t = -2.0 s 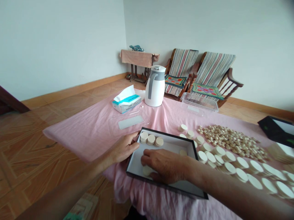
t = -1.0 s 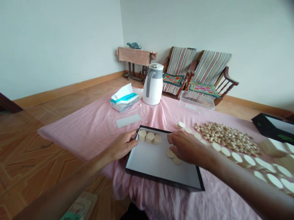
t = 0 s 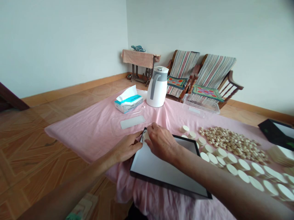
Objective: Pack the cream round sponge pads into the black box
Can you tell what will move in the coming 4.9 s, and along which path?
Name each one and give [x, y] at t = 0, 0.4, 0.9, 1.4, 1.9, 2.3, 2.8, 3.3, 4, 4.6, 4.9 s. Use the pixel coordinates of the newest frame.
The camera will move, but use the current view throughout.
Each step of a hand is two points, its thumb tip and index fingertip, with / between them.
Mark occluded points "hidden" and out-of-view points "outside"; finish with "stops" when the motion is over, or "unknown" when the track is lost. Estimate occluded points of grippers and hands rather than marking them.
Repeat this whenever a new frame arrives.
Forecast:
black box with white interior: [170, 163] [169, 163] [169, 162] [169, 162] [169, 162] [169, 161] [168, 162] [168, 161] [169, 162] [168, 159] [152, 143]
cream round sponge pad: [184, 164] [185, 164] [186, 163] [177, 153] [163, 140] stops
cream round sponge pad: hidden hidden hidden hidden hidden hidden hidden hidden [154, 138] [150, 130] [150, 130]
left hand: [142, 144]/[150, 136] [142, 144]/[149, 134] [143, 144]/[151, 136] [143, 144]/[151, 136] [142, 144]/[150, 135] [142, 144]/[150, 137] [142, 144]/[150, 137] [143, 144]/[150, 136] [142, 144]/[150, 135] [141, 143]/[150, 136] [132, 131]/[136, 127]
right hand: [148, 139]/[149, 135] [149, 136]/[149, 134] [190, 157]/[186, 157] [181, 158]/[176, 154] [171, 142]/[166, 143] [173, 150]/[171, 153] [170, 150]/[168, 152] [190, 155]/[187, 157] [163, 144]/[161, 139] [177, 132]/[172, 130] [200, 130]/[196, 126]

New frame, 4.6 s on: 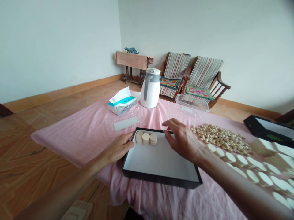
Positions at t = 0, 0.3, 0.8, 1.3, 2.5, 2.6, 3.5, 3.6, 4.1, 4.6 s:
black box with white interior: [161, 158] [145, 143] [137, 127] [139, 126] [147, 125] [149, 125] [154, 150] stops
stack of cream round pads: [178, 128] [178, 128] [178, 128] [176, 127] [188, 120] [193, 119] [175, 130] [171, 132] [159, 139] [160, 139]
left hand: [134, 143]/[143, 136] [124, 132]/[129, 128] [117, 120]/[118, 117] [121, 118]/[122, 115] unknown
right hand: [168, 131]/[163, 129] [191, 128]/[187, 124] [181, 129]/[174, 122] [177, 130]/[172, 128] [188, 122]/[183, 120] [195, 121]/[189, 120] [160, 143]/[156, 138] [161, 145]/[156, 138] [166, 145]/[164, 138] [164, 144]/[164, 147]

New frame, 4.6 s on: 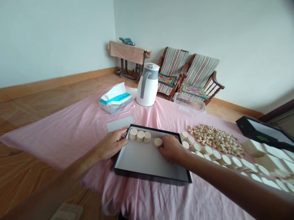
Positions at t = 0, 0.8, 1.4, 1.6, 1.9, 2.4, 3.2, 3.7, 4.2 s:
black box with white interior: [153, 155] [153, 154] [144, 151] [144, 152] [144, 153] [144, 154] [137, 145] [162, 149] [158, 151]
stack of cream round pads: [158, 142] [155, 138] [165, 136] stops
stack of cream round pads: [185, 145] [185, 145] [185, 145] [184, 142] [181, 142] [179, 141] [179, 141] [207, 129] [172, 144]
left hand: [130, 140]/[137, 134] [130, 140]/[138, 132] [123, 137]/[129, 131] [124, 138]/[129, 132] [125, 137]/[129, 132] [125, 137]/[130, 132] [119, 132]/[122, 126] [140, 133]/[144, 126] [138, 135]/[145, 130]
right hand: [162, 148]/[161, 151] [158, 147]/[157, 151] [182, 140]/[176, 135] [179, 143]/[176, 138] [179, 143]/[175, 138] [175, 143]/[174, 140] [176, 143]/[174, 140] [198, 130]/[196, 127] [173, 147]/[169, 143]

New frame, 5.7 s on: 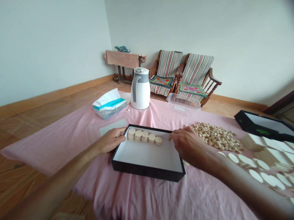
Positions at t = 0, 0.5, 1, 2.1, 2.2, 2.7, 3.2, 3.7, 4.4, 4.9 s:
black box with white interior: [149, 153] [143, 149] [144, 149] [146, 152] [146, 152] [142, 150] [142, 150] [144, 151] [146, 153] [145, 154]
small stack of cream round pads: hidden [188, 155] [189, 150] [155, 137] stops
small stack of cream round pads: hidden hidden hidden hidden hidden [180, 158] [179, 156] [182, 144] [147, 135] [155, 133]
left hand: [127, 138]/[134, 134] [124, 136]/[128, 130] [124, 136]/[130, 130] [123, 140]/[131, 136] [123, 139]/[131, 136] [121, 138]/[129, 131] [120, 139]/[128, 131] [121, 140]/[129, 132] stops
right hand: [176, 142]/[174, 146] [190, 162]/[185, 153] [186, 153]/[183, 150] [162, 138]/[159, 138] [162, 138]/[158, 138] [183, 142]/[181, 143] [178, 160]/[177, 157] [182, 147]/[180, 144] [149, 139]/[148, 136] [156, 137]/[157, 135]

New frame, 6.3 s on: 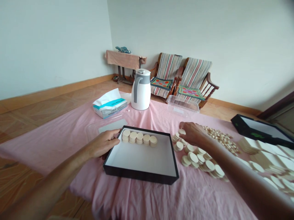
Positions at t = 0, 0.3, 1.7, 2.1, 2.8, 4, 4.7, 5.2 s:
black box with white interior: [143, 155] [143, 155] [141, 155] [142, 154] [149, 157] [151, 156] stops
small stack of cream round pads: [182, 132] [183, 140] hidden hidden hidden hidden hidden hidden
stack of cream round pads: [179, 146] [179, 146] [176, 148] [176, 148] hidden [170, 151] stops
left hand: [121, 143]/[129, 135] [120, 143]/[129, 135] [120, 142]/[128, 134] [121, 142]/[129, 134] [129, 137]/[130, 125] [163, 152]/[165, 153] [169, 150]/[165, 148] [169, 149]/[169, 147]
right hand: [182, 134]/[182, 131] [183, 141]/[181, 140] [176, 149]/[176, 146] [178, 149]/[176, 147] unknown

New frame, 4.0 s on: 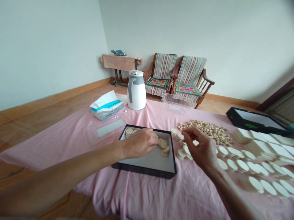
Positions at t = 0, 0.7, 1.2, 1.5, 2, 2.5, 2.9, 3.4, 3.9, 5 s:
left hand: [156, 147]/[159, 148] [164, 145]/[160, 143] [164, 143]/[163, 143] [166, 145]/[164, 146] [165, 153]/[164, 155] [163, 156]/[165, 153] [162, 158]/[162, 155] [166, 144]/[165, 140] [168, 146]/[167, 142] [157, 156]/[163, 156]
right hand: [186, 133]/[183, 134] [181, 142]/[179, 140] [181, 143]/[178, 143] stops

